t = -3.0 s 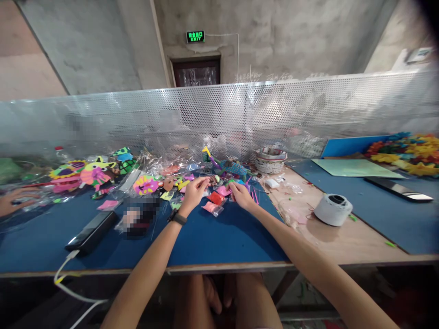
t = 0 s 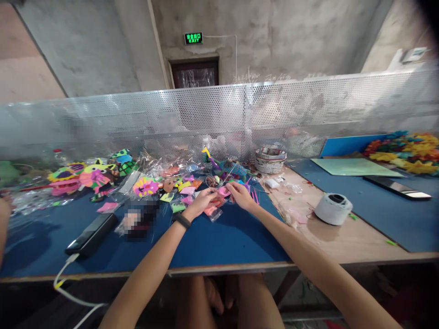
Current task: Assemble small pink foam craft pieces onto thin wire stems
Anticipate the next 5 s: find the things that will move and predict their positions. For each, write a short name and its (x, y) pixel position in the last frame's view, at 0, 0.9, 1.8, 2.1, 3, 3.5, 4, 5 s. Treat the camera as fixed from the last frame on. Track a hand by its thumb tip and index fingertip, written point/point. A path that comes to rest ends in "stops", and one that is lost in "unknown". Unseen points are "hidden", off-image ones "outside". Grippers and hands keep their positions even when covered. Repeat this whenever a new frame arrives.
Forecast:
thin wire stem: (224, 182) (226, 186) (224, 191) (221, 192) (220, 192) stops
right hand: (228, 185)/(226, 191) (225, 187)/(229, 196) (223, 191)/(222, 195) (223, 190)/(223, 195) (228, 189)/(224, 185) (228, 189)/(223, 186) (227, 190)/(219, 185) (227, 191)/(218, 184)

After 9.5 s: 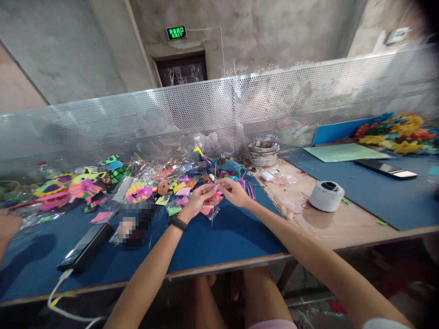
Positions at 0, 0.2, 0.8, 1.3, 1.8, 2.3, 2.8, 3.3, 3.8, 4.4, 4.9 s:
right hand: (219, 187)/(216, 185) (221, 185)/(216, 185) (226, 179)/(219, 182) (221, 184)/(217, 184) (221, 184)/(218, 184) (221, 185)/(217, 185) (221, 184)/(217, 184) (220, 188)/(215, 181) stops

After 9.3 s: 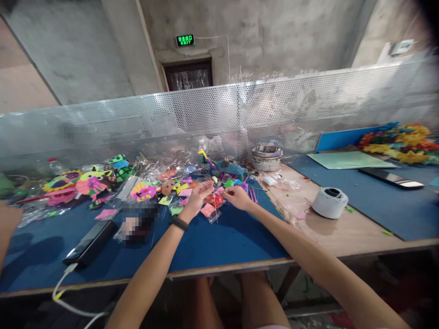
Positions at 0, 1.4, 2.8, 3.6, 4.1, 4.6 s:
left hand: (214, 189)/(213, 184) (218, 193)/(217, 188) stops
right hand: (221, 192)/(225, 200) (220, 194)/(223, 206) (220, 194)/(224, 209) (220, 195)/(225, 209) (220, 194)/(226, 209) (220, 195)/(227, 205)

